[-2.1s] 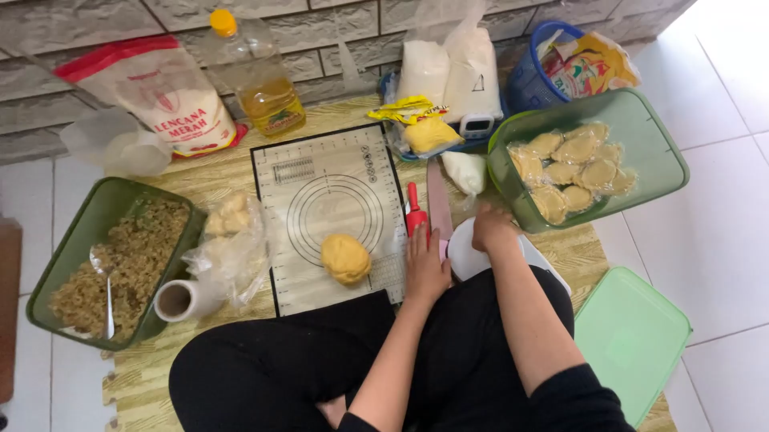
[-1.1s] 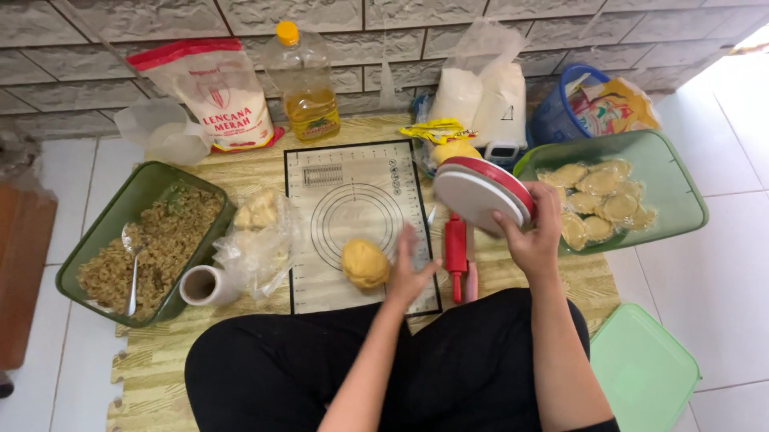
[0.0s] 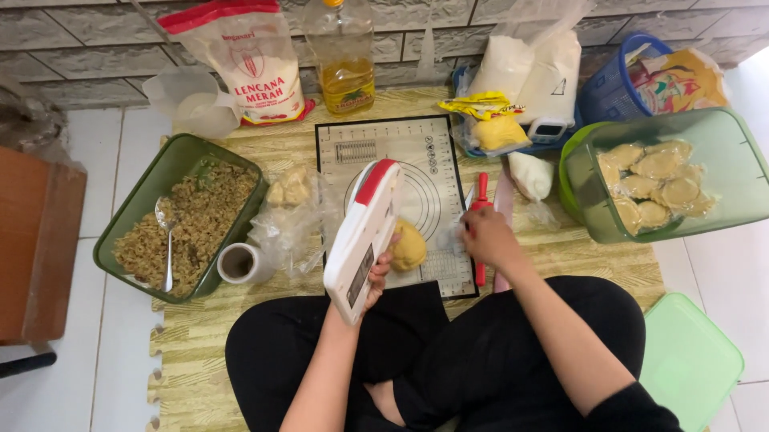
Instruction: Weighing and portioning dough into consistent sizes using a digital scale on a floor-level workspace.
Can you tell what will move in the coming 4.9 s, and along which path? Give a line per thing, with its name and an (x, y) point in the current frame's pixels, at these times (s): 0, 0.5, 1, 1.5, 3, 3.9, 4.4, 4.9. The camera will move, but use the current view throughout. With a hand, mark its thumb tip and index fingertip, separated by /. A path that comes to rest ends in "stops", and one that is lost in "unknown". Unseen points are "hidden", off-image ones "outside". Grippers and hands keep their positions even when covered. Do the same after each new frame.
white digital kitchen scale: (364, 238) (354, 234) (400, 247) (411, 254) (404, 250) (383, 237) (391, 236) (388, 194)
red rolling pin: (482, 226) (514, 209) (510, 231) stops
pink kitchen knife: (503, 210) (527, 236) (531, 226) stops
left hand: (362, 243)/(396, 234) (341, 240)/(378, 233) (363, 238)/(379, 238) (378, 244)/(391, 246) (382, 249)/(419, 256) (343, 235)/(356, 233) (349, 235)/(358, 233) (354, 189)/(342, 182)
right hand: (461, 234)/(463, 221) (500, 230)/(501, 228) (443, 216)/(436, 207) (442, 216)/(442, 215) (432, 221)/(448, 210) (502, 193)/(509, 186) (500, 185)/(500, 180) (439, 163)/(439, 148)

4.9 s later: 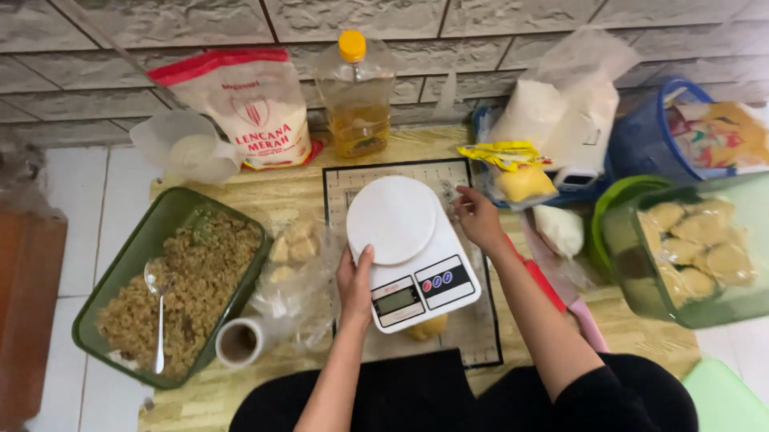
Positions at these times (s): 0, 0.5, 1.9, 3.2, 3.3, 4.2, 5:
white digital kitchen scale: (408, 250) (404, 239) (346, 236) (378, 212) (372, 212) (448, 212) (481, 249)
clear plastic bag of dough pieces: (297, 271) (297, 271) (297, 271) (294, 284) (312, 307) (281, 310) (298, 281)
left hand: (371, 247)/(356, 233) (373, 236)/(348, 220) (321, 242)/(288, 236) (318, 300)/(316, 274) (299, 300)/(300, 278) (291, 303)/(248, 279) (352, 252)/(344, 254)
right hand: (459, 207)/(459, 189) (429, 158)/(451, 141) (549, 395)/(553, 378) (426, 224)/(425, 226) (416, 221)/(415, 224) (503, 233)/(500, 236) (526, 287)/(523, 293)

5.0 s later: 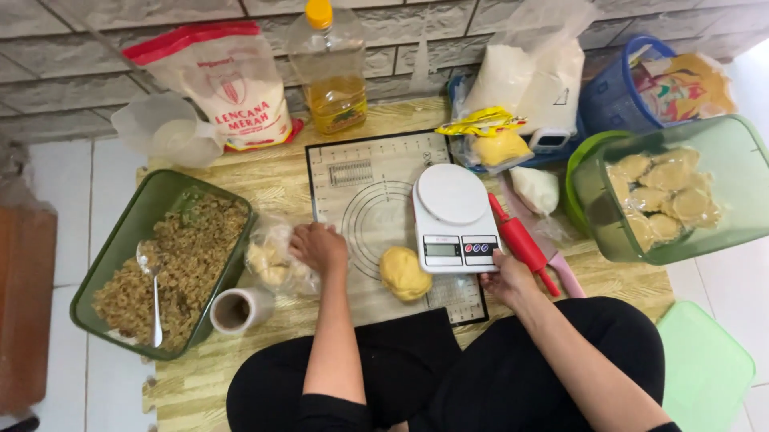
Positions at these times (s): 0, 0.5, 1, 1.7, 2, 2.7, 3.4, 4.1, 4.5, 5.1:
white digital kitchen scale: (455, 218) (478, 229) (483, 228) (489, 230) (483, 227) (498, 228) stops
black-bordered silicone baking mat: (389, 228) (390, 227) (390, 230) (386, 233) (378, 225) (392, 234) (385, 229) (375, 237) (373, 233) (373, 229)
yellow dough ball: (405, 274) (405, 274) (405, 274) (405, 274) (405, 274) (405, 274) (405, 274) (405, 274) (385, 272) (388, 273)
left hand: (331, 229)/(324, 232) (335, 232)/(317, 228) (331, 233)/(323, 234) (430, 309)/(436, 304) (444, 305)/(431, 282) (439, 306)/(437, 303) (326, 297)/(303, 296) (305, 293)/(294, 293) (391, 300)/(371, 266) (405, 305)/(359, 252)
right hand: (497, 249)/(495, 256) (516, 266)/(522, 269) (442, 254)/(463, 229) (451, 257)/(465, 239) (457, 264)/(474, 246) (455, 252)/(455, 223) (458, 252)/(461, 240) (456, 270)/(457, 255) (451, 276)/(455, 276) (453, 266)/(446, 257)

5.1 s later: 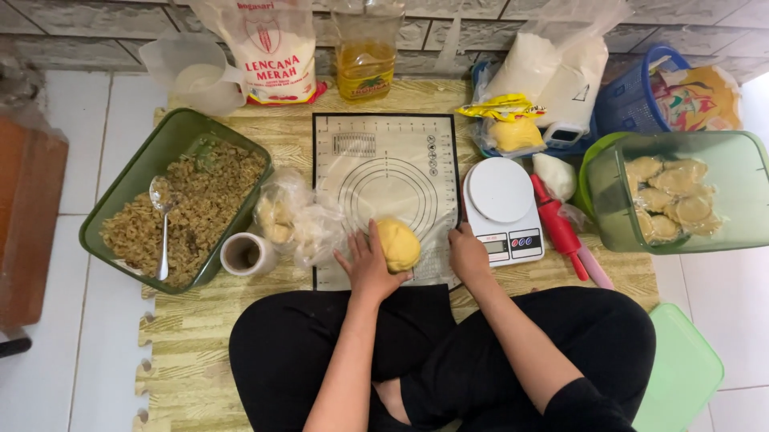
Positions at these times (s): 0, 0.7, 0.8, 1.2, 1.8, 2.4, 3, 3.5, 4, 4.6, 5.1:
pink kitchen knife: (586, 256) (586, 256) (586, 256) (586, 256) (586, 256) (586, 256) (578, 243) (571, 233) (561, 230) (570, 202) (542, 166)
black-handled scissors: hidden (462, 244) (468, 250) (445, 238) (438, 212) stops
left hand: (410, 277)/(370, 221) (407, 272)/(366, 219) (406, 272)/(366, 219) (409, 273)/(368, 219) (410, 268)/(374, 217) (417, 264)/(381, 216) (405, 257)/(379, 226) (401, 256)/(378, 227) (442, 274)/(450, 258) (476, 270)/(484, 241) (492, 270)/(505, 252)
right hand: (458, 247)/(452, 238) (469, 291)/(472, 284) (471, 284)/(480, 281) (487, 259)/(487, 256) (442, 156)/(459, 159) (452, 178)/(460, 171) (564, 245)/(570, 241) (571, 249)/(573, 245) (568, 261)/(573, 258) (579, 248)/(581, 229) (545, 221)/(545, 209)

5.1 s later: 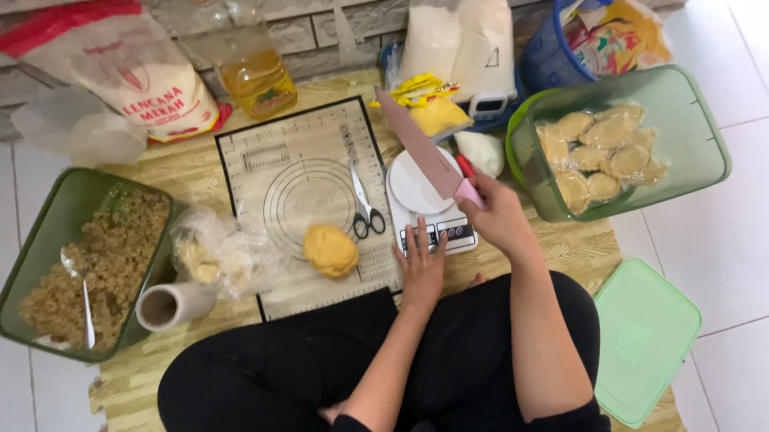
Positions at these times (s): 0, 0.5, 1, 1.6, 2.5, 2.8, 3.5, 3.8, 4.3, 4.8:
pink kitchen knife: (427, 152) (417, 128) (422, 123) (416, 130) (329, 217) (330, 202) (328, 210) (312, 218) (305, 225) (310, 224)
black-handled scissors: (364, 206) (364, 206) (359, 179) (359, 157) stops
yellow dough ball: (330, 251) (330, 251) (330, 251) (330, 251) (333, 243) (338, 240) (327, 231) (318, 234) (301, 239) (307, 240)
left hand: (437, 255)/(445, 235) (446, 252)/(456, 227) (392, 215)/(367, 179) (315, 265)/(300, 242) (352, 258)/(311, 237) (351, 240)/(308, 235) (343, 241)/(303, 227) (328, 238)/(290, 225) (302, 240)/(281, 206) (314, 243)/(306, 206)
right hand: (464, 202)/(465, 188) (447, 181)/(449, 173) (450, 178)/(454, 166) (441, 184)/(445, 173) (367, 255)/(378, 243) (366, 246)/(377, 239) (368, 259)/(377, 250) (364, 264)/(370, 257) (362, 270)/(368, 265) (363, 271)/(371, 270)

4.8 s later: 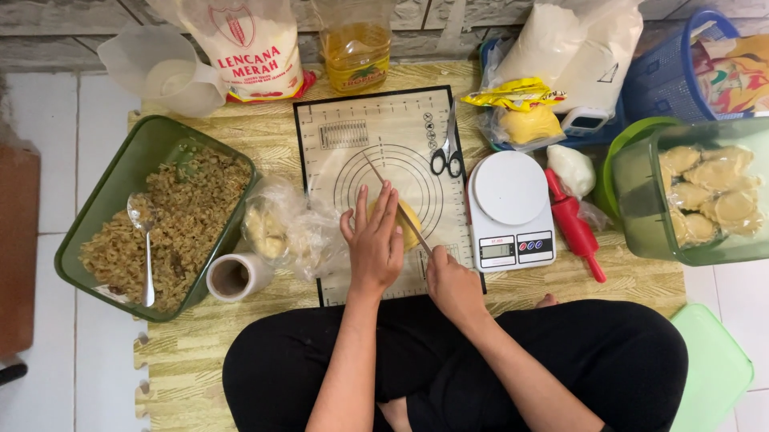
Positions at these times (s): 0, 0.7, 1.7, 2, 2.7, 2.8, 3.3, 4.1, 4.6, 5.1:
pink kitchen knife: (401, 209) (404, 216) (402, 209) (392, 214) (394, 224) (395, 225) (393, 229) (382, 226) (385, 235) (381, 236)
left hand: (397, 228)/(397, 190) (404, 231)/(393, 190) (361, 216)/(346, 229) (349, 211)/(347, 188) (387, 216)/(379, 193) (390, 214)/(378, 193) (363, 212)/(342, 193) (341, 213)/(339, 191) (364, 214)/(364, 194) (352, 212)/(347, 196)
right hand: (430, 264)/(437, 264) (429, 266)/(434, 266) (427, 261)/(433, 268) (421, 271)/(427, 274) (418, 275)/(425, 274) (419, 276)/(424, 276) (420, 276)/(423, 273) (412, 285)/(419, 284) (411, 284)/(418, 284) (409, 283)/(412, 278)

